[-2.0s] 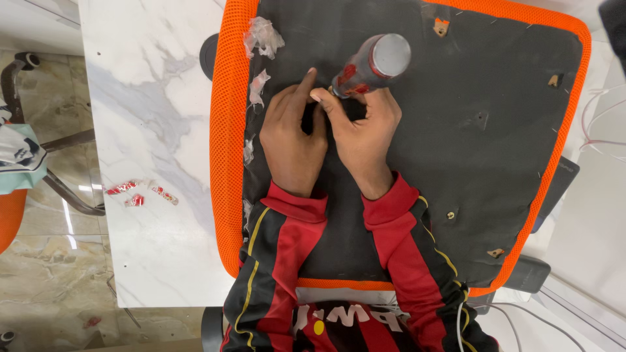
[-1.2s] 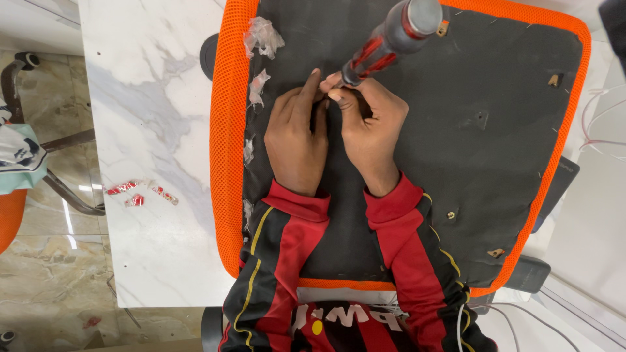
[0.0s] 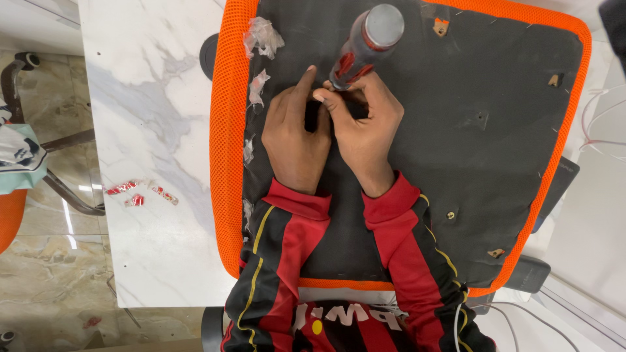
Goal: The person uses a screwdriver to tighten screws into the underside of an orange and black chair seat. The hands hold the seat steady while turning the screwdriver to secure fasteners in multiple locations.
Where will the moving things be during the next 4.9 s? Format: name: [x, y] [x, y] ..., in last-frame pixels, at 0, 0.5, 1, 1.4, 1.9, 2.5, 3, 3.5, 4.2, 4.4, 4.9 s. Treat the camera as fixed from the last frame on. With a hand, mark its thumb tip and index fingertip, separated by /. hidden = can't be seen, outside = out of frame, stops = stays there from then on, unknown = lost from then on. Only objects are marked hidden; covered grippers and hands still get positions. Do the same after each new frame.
red and black screwdriver: [352, 65] [368, 52] [378, 66] [381, 49] [349, 68] [393, 70] [403, 73] [401, 73] [399, 77] [388, 68] [358, 78]
right hand: [319, 90]/[336, 86] [332, 87]/[333, 67] [323, 89]/[340, 84] [339, 82]/[339, 70] [320, 91]/[334, 87] [335, 84]/[344, 79] [341, 82]/[345, 79] [343, 81]/[345, 81] [341, 84]/[343, 83] [336, 84]/[339, 83] [321, 91]/[329, 88]

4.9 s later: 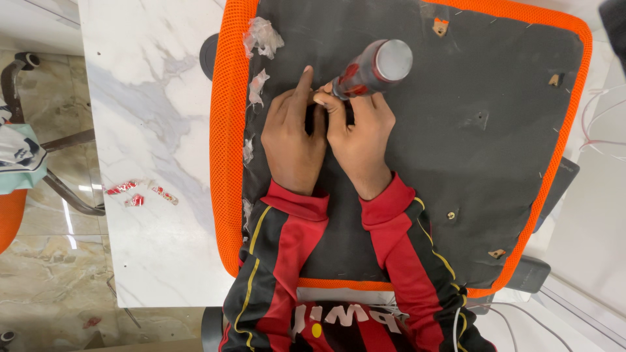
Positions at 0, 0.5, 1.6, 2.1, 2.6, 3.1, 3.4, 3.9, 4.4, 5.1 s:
red and black screwdriver: [358, 78] [367, 67] [364, 40] [349, 51] [336, 71] [342, 69] [356, 65] [384, 69] [373, 56] [362, 50]
right hand: [321, 92]/[328, 88] [320, 86]/[333, 83] [335, 80]/[335, 63] [328, 87]/[331, 73] [320, 89]/[333, 90] [320, 90]/[334, 87] [325, 92]/[332, 77] [326, 87]/[344, 78] [330, 85]/[337, 75] [330, 83]/[336, 70]

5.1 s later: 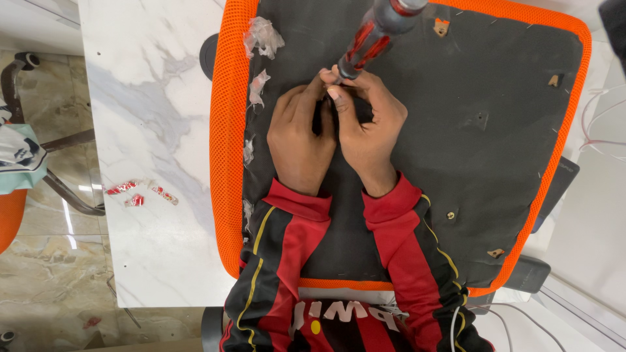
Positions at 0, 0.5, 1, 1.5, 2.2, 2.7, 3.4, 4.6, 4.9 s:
red and black screwdriver: [364, 49] [314, 77] [386, 83] [403, 75] [403, 76] [401, 75] [392, 79] [314, 90] [350, 63]
left hand: [324, 100]/[319, 73] [316, 98]/[228, 68] [341, 104]/[325, 68] [327, 118]/[308, 57] [331, 115]/[301, 51] [329, 114]/[303, 51] [337, 100]/[313, 62] [304, 96]/[278, 64] [308, 101]/[309, 68]
right hand: [332, 82]/[337, 69] [353, 87]/[354, 78] [424, 68]/[412, 73] [432, 61]/[415, 62] [426, 65]/[417, 62] [423, 65]/[416, 62] [422, 71]/[407, 67] [338, 143]/[330, 124] [332, 109]/[338, 90]

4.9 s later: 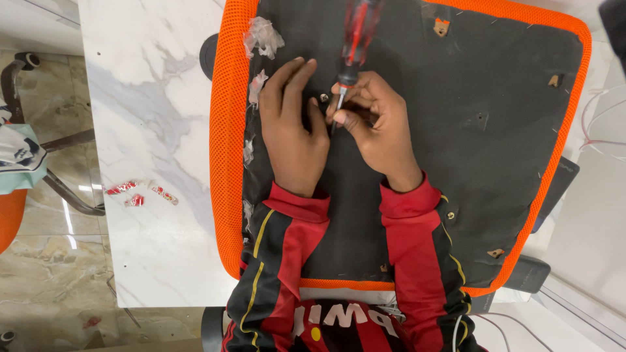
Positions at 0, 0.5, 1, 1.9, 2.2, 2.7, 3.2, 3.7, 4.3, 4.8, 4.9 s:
red and black screwdriver: [350, 64] [399, 78] [383, 73] [383, 53] [361, 61] [357, 53] [344, 59] [363, 54] [438, 97] [521, 188] [531, 202]
left hand: [308, 101]/[309, 68] [323, 108]/[320, 96] [320, 102]/[318, 100] [323, 101]/[319, 99] [322, 100]/[317, 97] [322, 99]/[319, 94] [322, 99]/[320, 91] [323, 98]/[320, 93] [365, 134]/[343, 80] [378, 217]/[364, 160] [377, 218]/[361, 164]
right hand: [332, 109]/[338, 90] [344, 90]/[354, 79] [342, 87]/[343, 76] [329, 85]/[340, 76] [329, 87]/[327, 72] [330, 85]/[327, 70] [325, 88]/[320, 80] [326, 84]/[326, 69] [365, 114]/[375, 109] [443, 183]/[454, 184] [455, 193]/[463, 198]

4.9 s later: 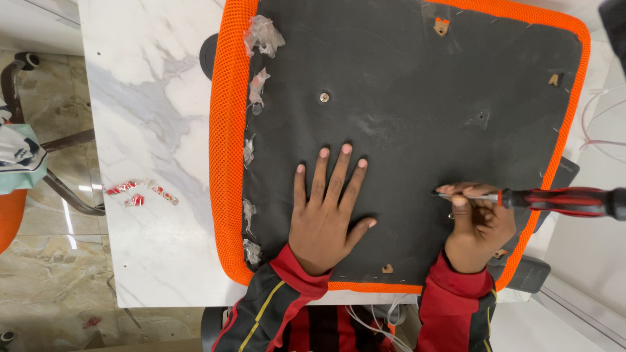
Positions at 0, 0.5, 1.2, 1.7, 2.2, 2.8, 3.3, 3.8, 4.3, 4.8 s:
red and black screwdriver: [533, 199] [545, 246] [505, 265] [504, 264] [512, 237] [509, 226] [508, 231] [474, 244] [502, 229] [502, 215]
orange and black chair seat: [393, 142] [395, 143] [340, 136] [349, 125] stops
left hand: [379, 216]/[362, 162] [376, 224]/[361, 172] [330, 224]/[296, 176] [352, 253]/[332, 218] [352, 214]/[345, 176] [349, 199]/[337, 157] [350, 174]/[344, 137] [356, 182]/[346, 138] stops
right hand: [456, 191]/[465, 196] [477, 216]/[479, 225] [439, 221]/[444, 225] [440, 216]/[448, 222] [442, 207]/[447, 210] [444, 200]/[450, 202] [443, 203]/[449, 203] [426, 205]/[440, 211] [437, 200]/[440, 204] [434, 199]/[441, 202]

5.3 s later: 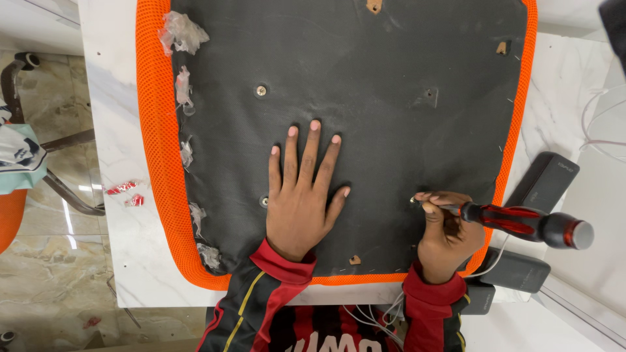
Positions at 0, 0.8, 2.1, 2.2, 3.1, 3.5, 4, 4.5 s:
red and black screwdriver: [496, 217] [490, 220] [482, 226] [487, 234] [483, 225] [481, 218] [494, 206] [437, 239]
right hand: [427, 198]/[434, 200] [431, 197]/[429, 198] [420, 195]/[429, 204] [424, 196]/[432, 205] [426, 200]/[427, 199] [417, 196]/[426, 196] [426, 200]/[434, 197] [413, 207]/[413, 210]

